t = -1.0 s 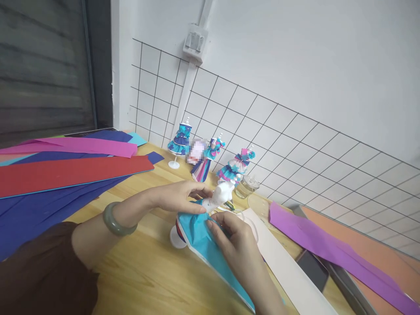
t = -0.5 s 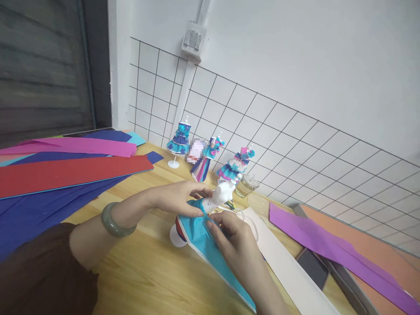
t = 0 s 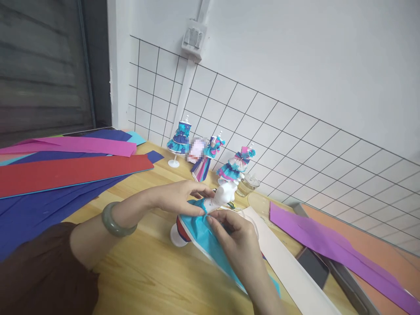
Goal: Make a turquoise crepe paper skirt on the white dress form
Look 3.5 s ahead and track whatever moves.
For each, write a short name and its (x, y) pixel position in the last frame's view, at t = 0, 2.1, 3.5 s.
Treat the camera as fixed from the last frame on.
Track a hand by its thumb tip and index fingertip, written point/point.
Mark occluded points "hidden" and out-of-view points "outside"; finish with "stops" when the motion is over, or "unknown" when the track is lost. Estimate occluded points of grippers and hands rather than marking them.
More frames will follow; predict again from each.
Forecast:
left hand: (203, 213)/(222, 199) (207, 208)/(208, 210) (212, 217)/(219, 214)
right hand: (210, 219)/(206, 219) (211, 215)/(210, 220) (213, 219)/(214, 228)

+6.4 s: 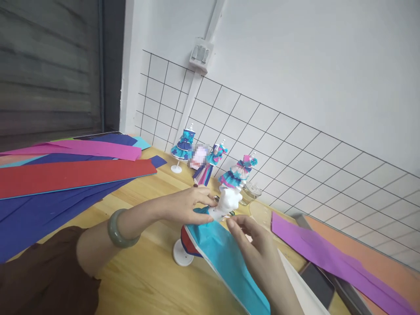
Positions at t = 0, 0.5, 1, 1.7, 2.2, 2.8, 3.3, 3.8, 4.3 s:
white dress form with red underskirt: (224, 204) (228, 206) (228, 206) (229, 205) (229, 205) (229, 204) (219, 191) stops
turquoise crepe paper strip with white edge: (222, 250) (217, 248) (217, 251) (215, 244) (213, 236) (212, 236) (211, 219) stops
left hand: (212, 220)/(217, 217) (212, 225)/(219, 220) (213, 222)/(220, 219) (214, 223)/(221, 219) (215, 223)/(220, 221) (220, 222)/(224, 220) (210, 206)/(213, 204) (208, 204)/(211, 199) (208, 206)/(210, 202)
right hand: (232, 220)/(229, 231) (216, 229)/(222, 242) (218, 233)/(214, 239) (219, 230)/(208, 227) (219, 225)/(218, 233) (219, 225)/(220, 232) (202, 233)/(210, 227) (195, 238)/(189, 233) (198, 236)/(188, 226)

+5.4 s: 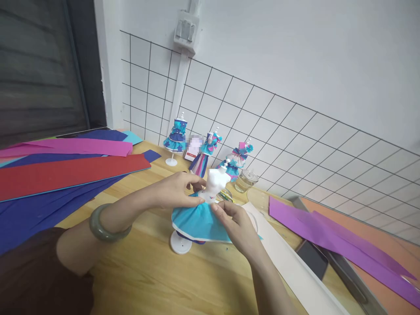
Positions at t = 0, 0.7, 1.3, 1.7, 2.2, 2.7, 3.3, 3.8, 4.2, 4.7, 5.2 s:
white dress form with red underskirt: (214, 186) (218, 187) (220, 187) (219, 186) (221, 188) (222, 189) (222, 189) (209, 176) (208, 175) (211, 177) (218, 184)
turquoise crepe paper strip with white edge: (206, 222) (202, 220) (202, 220) (204, 220) (205, 227) (207, 225) (207, 224) (200, 207) (203, 204) (200, 209) (205, 219)
left hand: (203, 199)/(209, 193) (206, 203)/(212, 200) (206, 204)/(211, 198) (206, 201)/(213, 192) (204, 204)/(215, 196) (206, 204)/(216, 198) (209, 204)/(214, 199) (204, 190)/(205, 188) (203, 189)/(203, 186) (204, 191)/(208, 183) (206, 197)/(212, 189)
right hand: (214, 204)/(216, 218) (212, 209)/(211, 211) (213, 208)/(213, 210) (214, 207)/(214, 210) (211, 213)/(204, 211) (214, 209)/(213, 213) (212, 207)/(215, 217) (204, 219)/(203, 209) (199, 222)/(194, 224) (206, 219)/(203, 216) (215, 205)/(218, 217)

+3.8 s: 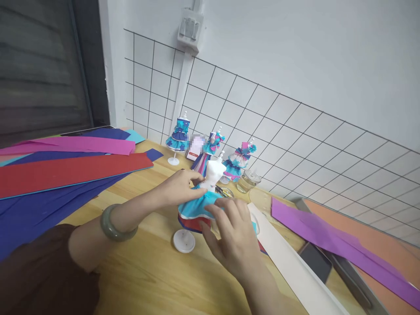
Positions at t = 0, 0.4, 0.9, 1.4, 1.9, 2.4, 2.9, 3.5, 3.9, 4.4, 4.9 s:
white dress form with red underskirt: (213, 176) (212, 175) (214, 177) (221, 184) (223, 184) (225, 188) stops
turquoise crepe paper strip with white edge: (203, 207) (206, 204) (203, 209) (208, 220) (211, 224) stops
left hand: (208, 190)/(207, 188) (206, 189)/(206, 186) (207, 191)/(211, 183) (209, 197)/(215, 189) (210, 197)/(215, 187) (210, 201)/(216, 196) (212, 200)/(217, 196) (213, 202)/(219, 193) (212, 204)/(218, 188) stops
right hand: (208, 219)/(207, 209) (202, 222)/(197, 224) (209, 219)/(206, 216) (218, 205)/(221, 217) (217, 206)/(216, 216) (214, 208)/(222, 224) (217, 207)/(219, 218) (218, 207)/(220, 215) (218, 206)/(223, 215) (218, 213)/(214, 216) (220, 214)/(220, 226)

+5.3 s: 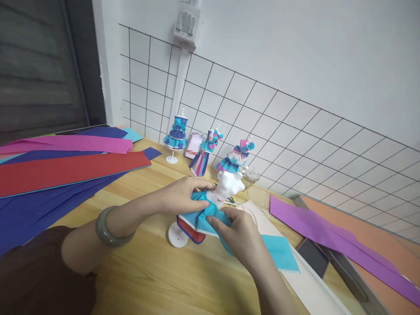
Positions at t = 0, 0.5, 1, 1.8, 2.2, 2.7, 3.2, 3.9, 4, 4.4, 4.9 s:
left hand: (209, 205)/(218, 189) (210, 209)/(219, 188) (209, 209)/(220, 190) (214, 209)/(219, 194) (216, 203)/(216, 195) (211, 206)/(214, 199) (209, 205)/(217, 197) (213, 208)/(218, 200) (214, 209)/(218, 200) (214, 208)/(219, 196) (210, 207)/(218, 200)
right hand: (210, 216)/(222, 231) (218, 214)/(217, 225) (219, 211)/(216, 213) (217, 208)/(221, 214) (220, 211)/(220, 212) (219, 216)/(221, 227) (217, 216)/(212, 226) (216, 211)/(217, 223) stops

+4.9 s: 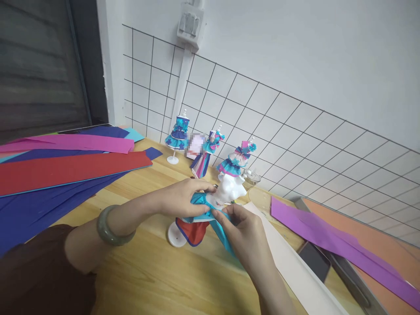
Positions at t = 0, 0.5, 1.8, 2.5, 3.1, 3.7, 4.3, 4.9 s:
white dress form with red underskirt: (226, 191) (221, 186) (205, 168) (205, 164) (204, 165) (194, 163) (193, 162) (198, 159)
turquoise crepe paper strip with white edge: (209, 214) (208, 214) (203, 205) (201, 201) (197, 201) (174, 205) (176, 201) (177, 201)
left hand: (211, 209)/(219, 201) (217, 204)/(211, 196) (209, 183)/(200, 183) (207, 180)/(203, 177) (206, 181)/(203, 175) (188, 183)/(197, 176) (189, 180)/(196, 175) (195, 178)/(201, 171)
right hand: (215, 209)/(221, 224) (220, 212)/(220, 208) (203, 233)/(195, 223) (218, 231)/(208, 222) (225, 215)/(219, 212) (202, 233)/(199, 225) (210, 226)/(202, 224) (207, 226)/(198, 222)

